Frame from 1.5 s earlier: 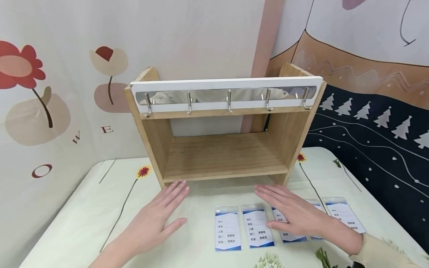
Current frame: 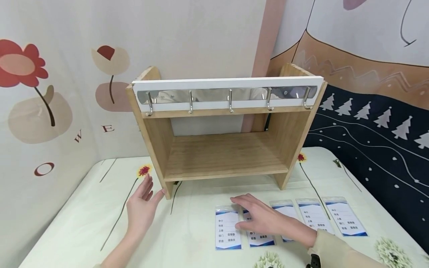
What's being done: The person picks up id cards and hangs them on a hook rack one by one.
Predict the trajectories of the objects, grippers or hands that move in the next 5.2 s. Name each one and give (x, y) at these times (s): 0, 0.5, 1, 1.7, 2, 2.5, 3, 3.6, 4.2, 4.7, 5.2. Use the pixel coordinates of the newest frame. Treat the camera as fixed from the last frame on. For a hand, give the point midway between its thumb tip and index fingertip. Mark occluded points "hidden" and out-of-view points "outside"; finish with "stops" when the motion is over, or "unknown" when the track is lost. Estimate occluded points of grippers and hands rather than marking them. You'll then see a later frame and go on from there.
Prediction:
blue and white ID card: (228, 228) (228, 228) (228, 228) (228, 227) (228, 227) (226, 224) (225, 222) (223, 214) (219, 200) (216, 187) (211, 178)
left hand: (151, 183) (157, 187) (161, 188) stops
right hand: (227, 213) (226, 213) (225, 214) (225, 216) (224, 216) (221, 209) (221, 203) (220, 198) (218, 185) (217, 172) (212, 163)

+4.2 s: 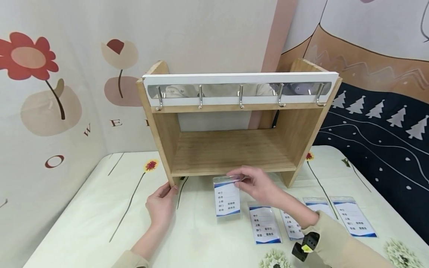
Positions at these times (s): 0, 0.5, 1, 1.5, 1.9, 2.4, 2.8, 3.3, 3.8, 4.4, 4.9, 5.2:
blue and white ID card: (227, 197) (224, 183) (220, 175) (217, 166) (210, 161) (202, 156) (199, 150) (195, 140) (181, 135) (163, 131) (161, 132) (164, 136)
right hand: (225, 181) (225, 168) (220, 160) (217, 152) (210, 147) (203, 141) (199, 138) (196, 127) (183, 122) (165, 116) (158, 111) (159, 111)

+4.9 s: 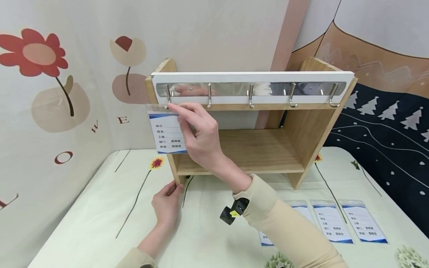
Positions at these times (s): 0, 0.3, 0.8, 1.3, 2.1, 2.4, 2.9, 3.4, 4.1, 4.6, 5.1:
right hand: (167, 110) (167, 110) (175, 116) (212, 144) (265, 159) (266, 166) (268, 192) (265, 201) (264, 206) (265, 208) (265, 210)

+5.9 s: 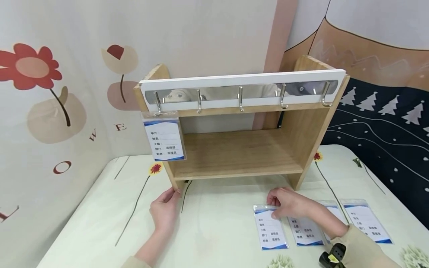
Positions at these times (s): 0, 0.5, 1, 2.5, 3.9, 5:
blue and white ID card: (270, 227) (269, 227) (264, 214) (246, 184) (223, 151) (207, 136)
right hand: (264, 213) (262, 209) (260, 196) (248, 170) (227, 137) (207, 120)

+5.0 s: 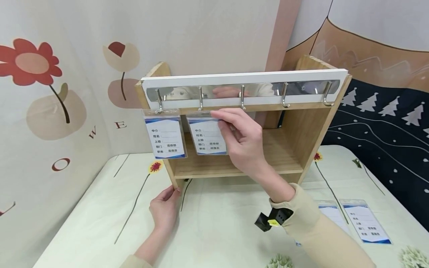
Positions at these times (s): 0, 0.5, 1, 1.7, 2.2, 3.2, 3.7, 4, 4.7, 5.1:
right hand: (209, 118) (204, 114) (204, 111) (205, 111) (212, 116) (254, 157) (287, 171) (304, 175) (306, 192) (300, 201)

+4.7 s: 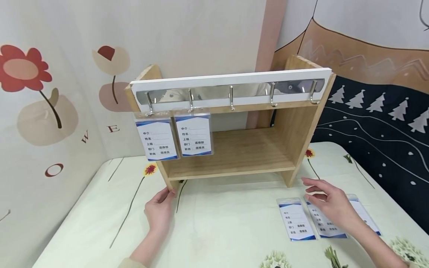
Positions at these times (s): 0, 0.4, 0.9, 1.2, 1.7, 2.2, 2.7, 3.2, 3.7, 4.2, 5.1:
blue and white ID card: (296, 220) (296, 220) (296, 220) (296, 220) (296, 220) (297, 220) (296, 220) (291, 215) (287, 213) (281, 205) (276, 198)
right hand: (298, 188) (293, 198) (290, 201) (289, 202) (289, 203) (289, 204) (289, 203) (286, 196) (284, 193) (281, 189) (277, 185)

